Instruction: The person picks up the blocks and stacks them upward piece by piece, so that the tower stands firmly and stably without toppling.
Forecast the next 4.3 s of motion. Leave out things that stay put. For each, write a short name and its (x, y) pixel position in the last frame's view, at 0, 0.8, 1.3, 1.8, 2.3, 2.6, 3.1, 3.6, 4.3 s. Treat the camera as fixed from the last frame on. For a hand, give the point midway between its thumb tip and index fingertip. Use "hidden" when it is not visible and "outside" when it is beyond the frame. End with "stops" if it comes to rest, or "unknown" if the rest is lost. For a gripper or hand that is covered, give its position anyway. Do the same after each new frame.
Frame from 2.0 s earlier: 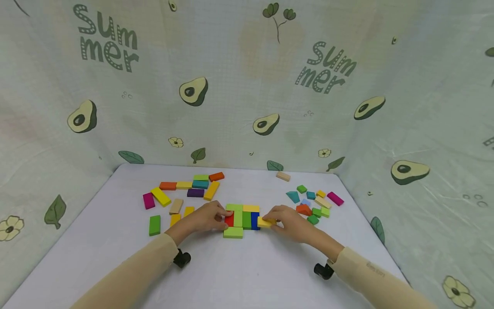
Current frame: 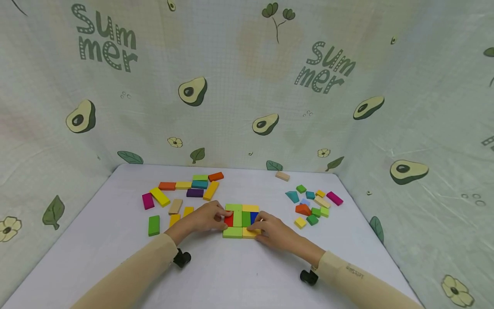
right hand: (252, 238) (252, 238) (254, 238) (259, 227) (278, 188) (283, 181) (280, 184) (283, 188) (282, 190)

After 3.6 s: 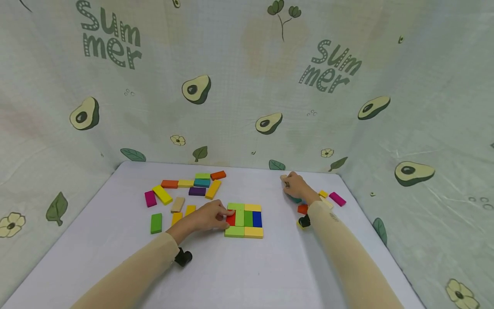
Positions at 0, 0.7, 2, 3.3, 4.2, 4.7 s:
natural wood block: (284, 179) (283, 184) (259, 215) (255, 217) stops
left hand: (232, 222) (232, 222) (233, 223) (233, 222) (226, 214) (203, 194)
right hand: (286, 187) (284, 190) (260, 217) (254, 220) stops

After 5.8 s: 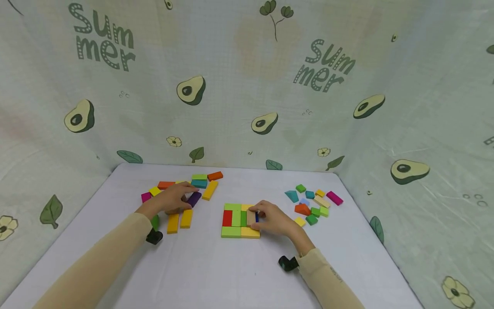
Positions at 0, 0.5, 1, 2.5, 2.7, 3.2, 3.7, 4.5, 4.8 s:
purple block: (194, 199) (192, 200) (206, 203) (232, 215) stops
left hand: (195, 200) (194, 200) (208, 206) (235, 219) (235, 219) (234, 217) (225, 205) (211, 192) (208, 192)

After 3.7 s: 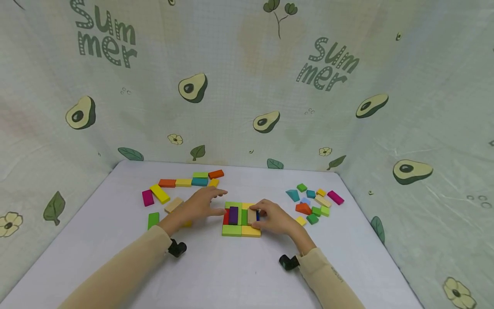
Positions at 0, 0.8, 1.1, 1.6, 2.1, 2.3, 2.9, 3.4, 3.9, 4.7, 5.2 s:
long golden yellow block: (213, 184) (211, 188) (212, 188) (214, 194) (225, 198) (231, 201) (243, 207) stops
left hand: (226, 204) (212, 190) (209, 191) (210, 196) (221, 200) (227, 203) (239, 208) stops

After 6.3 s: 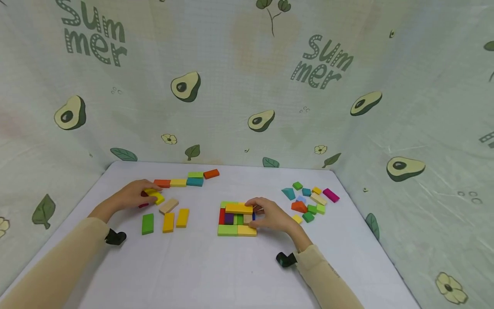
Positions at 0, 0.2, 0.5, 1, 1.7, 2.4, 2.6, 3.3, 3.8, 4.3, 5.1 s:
long bright yellow block: (154, 196) (154, 195) (153, 195) (159, 190) (209, 205) (238, 217) stops
left hand: (157, 197) (154, 197) (151, 198) (158, 193) (208, 209) (237, 220) (239, 220) (237, 216) (234, 216) stops

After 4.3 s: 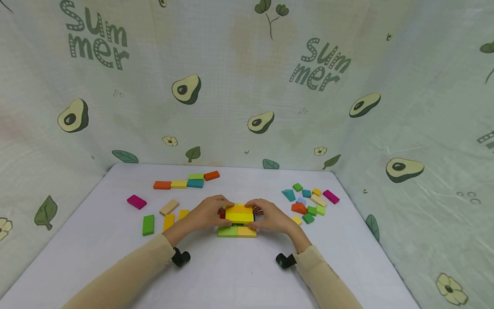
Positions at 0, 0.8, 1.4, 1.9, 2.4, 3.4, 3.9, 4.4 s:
teal rectangular block: (195, 183) (195, 183) (195, 183) (198, 185) (200, 193) (217, 200) (234, 210) (237, 211)
left hand: (233, 217) (231, 215) (202, 188) (197, 191) (202, 195) (218, 203) (236, 213) (237, 214)

